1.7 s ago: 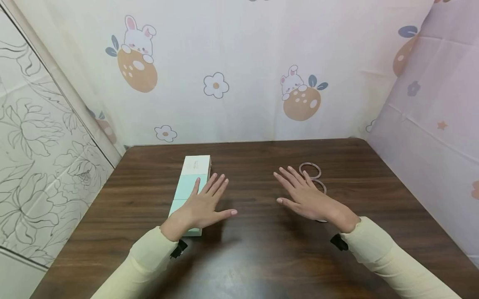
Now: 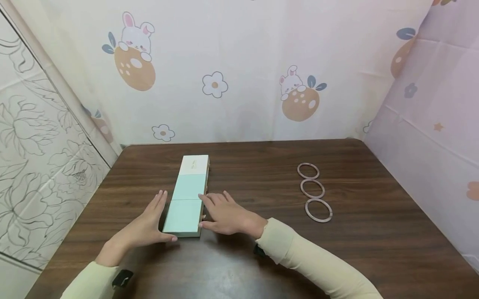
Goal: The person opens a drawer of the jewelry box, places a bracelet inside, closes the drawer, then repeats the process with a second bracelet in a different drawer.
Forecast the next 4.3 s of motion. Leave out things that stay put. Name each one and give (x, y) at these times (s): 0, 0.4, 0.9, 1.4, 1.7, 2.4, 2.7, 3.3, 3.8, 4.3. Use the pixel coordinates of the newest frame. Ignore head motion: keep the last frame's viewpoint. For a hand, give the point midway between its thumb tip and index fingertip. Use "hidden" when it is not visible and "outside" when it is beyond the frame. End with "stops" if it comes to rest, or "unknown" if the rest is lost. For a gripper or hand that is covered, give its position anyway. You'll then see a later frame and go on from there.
mint green drawer jewelry box: (183, 218) (183, 218) (183, 217) (184, 218) (186, 217) (195, 215) (207, 208) (233, 198) (242, 194) (242, 194)
left hand: (179, 217) (179, 218) (182, 219) (182, 219) (183, 219) (191, 215) (203, 209) (229, 198) (239, 194) (240, 195)
right hand: (205, 210) (201, 221) (202, 224) (202, 225) (203, 223) (213, 216) (225, 211) (251, 201) (259, 196) (259, 197)

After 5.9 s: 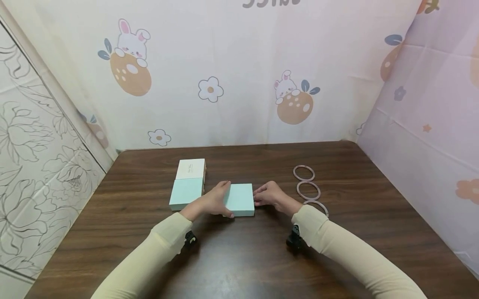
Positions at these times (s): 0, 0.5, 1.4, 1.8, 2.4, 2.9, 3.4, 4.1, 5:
right hand: (260, 199) (261, 199) (270, 199) (273, 198) (276, 198) (277, 197) (283, 197) (288, 197) (316, 194)

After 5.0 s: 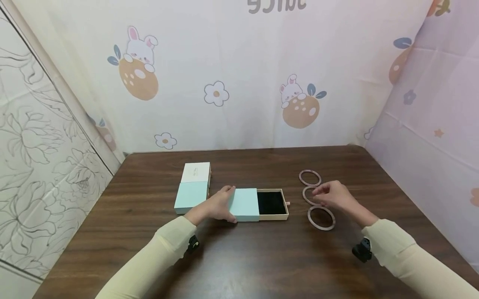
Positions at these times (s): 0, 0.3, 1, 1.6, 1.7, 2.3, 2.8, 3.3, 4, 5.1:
pale pink bangle bracelet: (321, 218) (321, 218) (321, 217) (321, 218) (322, 218) (320, 218) (317, 210) (308, 204) (286, 199) (270, 202)
right hand: (322, 199) (335, 205) (335, 214) (336, 213) (336, 213) (337, 215) (333, 209) (324, 202) (302, 197) (286, 197)

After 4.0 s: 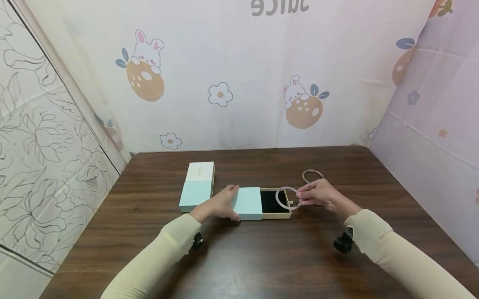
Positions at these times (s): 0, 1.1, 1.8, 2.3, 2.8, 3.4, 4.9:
pale pink bangle bracelet: (288, 198) (272, 200) (272, 200) (273, 201) (267, 201) stops
right hand: (305, 196) (289, 196) (289, 197) (289, 197) (298, 197) (295, 204) (284, 202)

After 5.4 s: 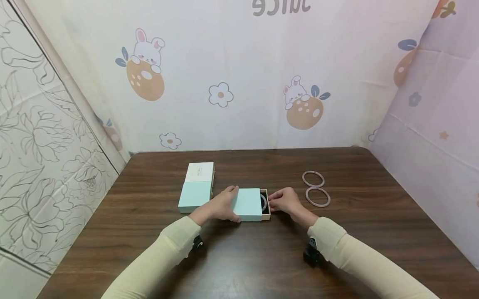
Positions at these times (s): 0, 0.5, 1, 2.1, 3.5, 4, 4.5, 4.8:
mint green drawer jewelry box: (248, 204) (248, 204) (248, 204) (247, 204) (249, 196) (255, 184) (258, 176) (258, 176)
left hand: (247, 204) (247, 204) (247, 204) (247, 203) (246, 197) (254, 185) (257, 180) (258, 180)
right hand: (276, 204) (274, 204) (272, 204) (268, 203) (268, 201) (274, 188) (275, 181) (276, 180)

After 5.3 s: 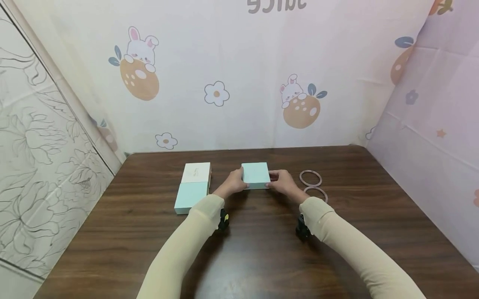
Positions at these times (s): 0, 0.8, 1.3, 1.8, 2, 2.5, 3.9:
mint green drawer jewelry box: (192, 197) (192, 197) (192, 197) (192, 197) (191, 196) (191, 196) (228, 203)
left hand: (254, 177) (235, 176) (195, 187) (187, 197) (187, 199) (190, 198) (222, 206)
right hand: (274, 179) (271, 173) (240, 185) (217, 197) (213, 198) (209, 198) (248, 206)

